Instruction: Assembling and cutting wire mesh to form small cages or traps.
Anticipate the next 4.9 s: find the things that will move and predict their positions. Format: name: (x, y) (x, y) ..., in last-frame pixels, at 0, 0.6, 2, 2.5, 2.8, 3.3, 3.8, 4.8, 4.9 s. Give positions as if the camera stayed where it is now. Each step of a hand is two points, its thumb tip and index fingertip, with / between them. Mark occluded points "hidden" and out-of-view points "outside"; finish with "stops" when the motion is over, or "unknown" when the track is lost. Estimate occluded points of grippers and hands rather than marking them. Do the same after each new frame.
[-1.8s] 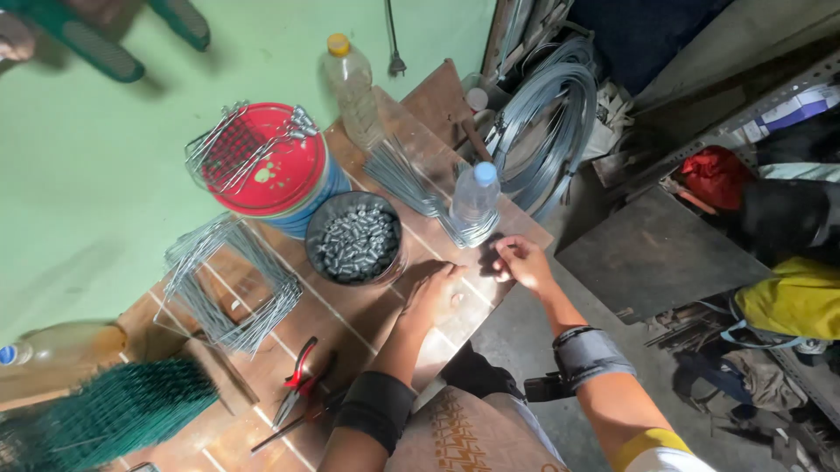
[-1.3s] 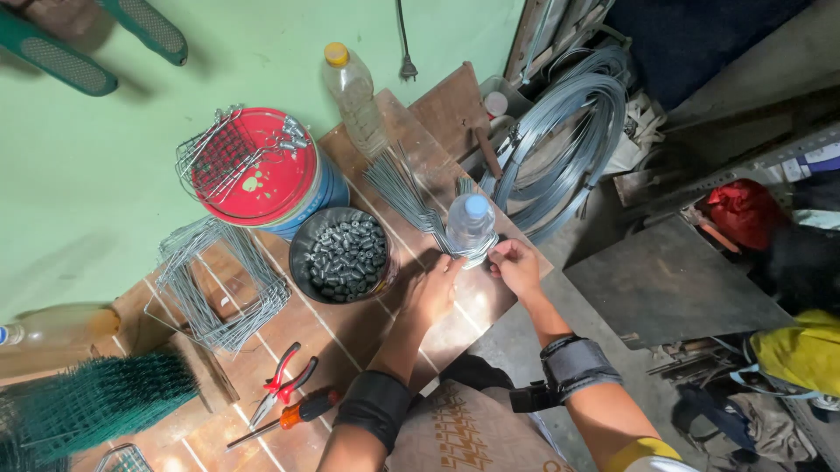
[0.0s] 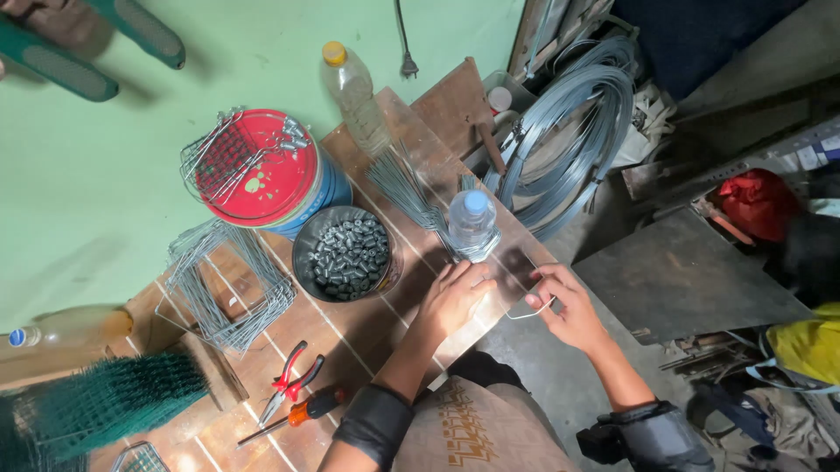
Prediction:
bent steel wire frame: (525, 287) (524, 247) (300, 312) (268, 313) (271, 317) (273, 321) (271, 361) (267, 373) (265, 373)
left hand: (477, 297)/(491, 285) (475, 300)/(478, 269) (250, 347)/(274, 354) (213, 358)/(233, 377) (218, 360)/(237, 374) (224, 361)/(253, 364) (235, 375)/(264, 363) (219, 415)/(271, 365) (217, 419)/(266, 368)
right hand: (528, 300)/(545, 304) (536, 295)/(528, 295) (356, 321)/(358, 344) (333, 309)/(345, 344) (332, 316)/(351, 345) (336, 318)/(347, 357) (274, 365)/(283, 356) (276, 378)/(295, 379) (275, 380)/(295, 380)

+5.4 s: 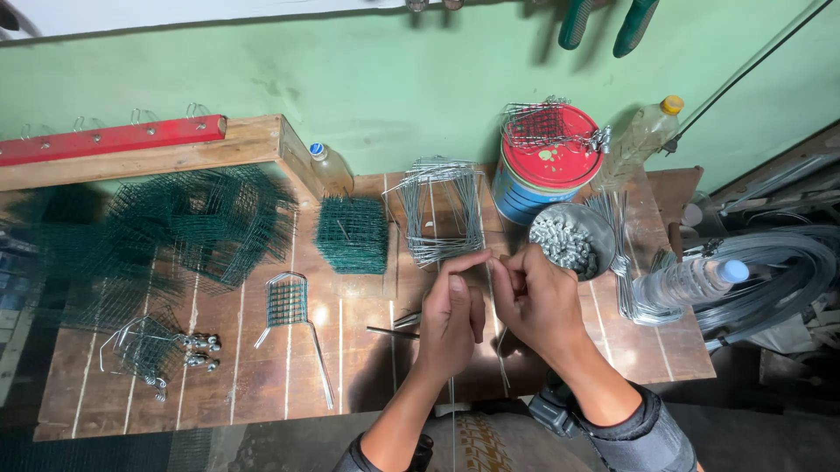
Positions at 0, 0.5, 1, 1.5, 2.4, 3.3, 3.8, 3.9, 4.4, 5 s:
bent steel wire frame: (488, 258) (492, 245) (480, 238) (478, 252) (456, 243) (469, 263) stops
left hand: (455, 279)/(487, 257) (461, 267)/(488, 240) (440, 256)/(476, 244) (439, 272)/(470, 255) (416, 265)/(444, 244) (421, 290)/(467, 261) (415, 291)/(455, 261) (420, 293)/(459, 262) (413, 289)/(450, 261) (420, 291)/(454, 267)
right hand: (491, 265)/(514, 274) (501, 246)/(516, 249) (523, 261)/(504, 264) (523, 259)/(518, 285) (498, 268)/(491, 283) (491, 267)/(503, 278) (497, 285)/(488, 289) (502, 277)/(494, 286) (508, 269)/(501, 308) (505, 268)/(501, 305)

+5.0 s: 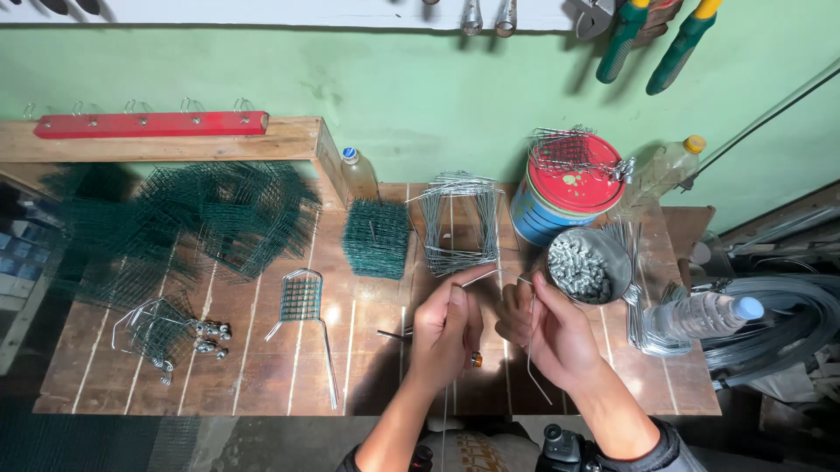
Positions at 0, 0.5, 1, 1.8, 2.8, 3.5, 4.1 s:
bent steel wire frame: (499, 269) (491, 257) (494, 245) (510, 268) (502, 271) (499, 276) (507, 261)
left hand: (458, 289)/(489, 270) (447, 273)/(477, 261) (457, 258)/(485, 247) (467, 282)/(505, 275) (463, 276)/(500, 286) (470, 279)/(495, 284) (466, 268)/(506, 271)
right hand: (539, 275)/(533, 310) (544, 271)/(523, 305) (541, 272)/(521, 288) (524, 275)/(545, 300) (536, 273)/(533, 296) (532, 279)/(538, 309) (544, 266)/(538, 292)

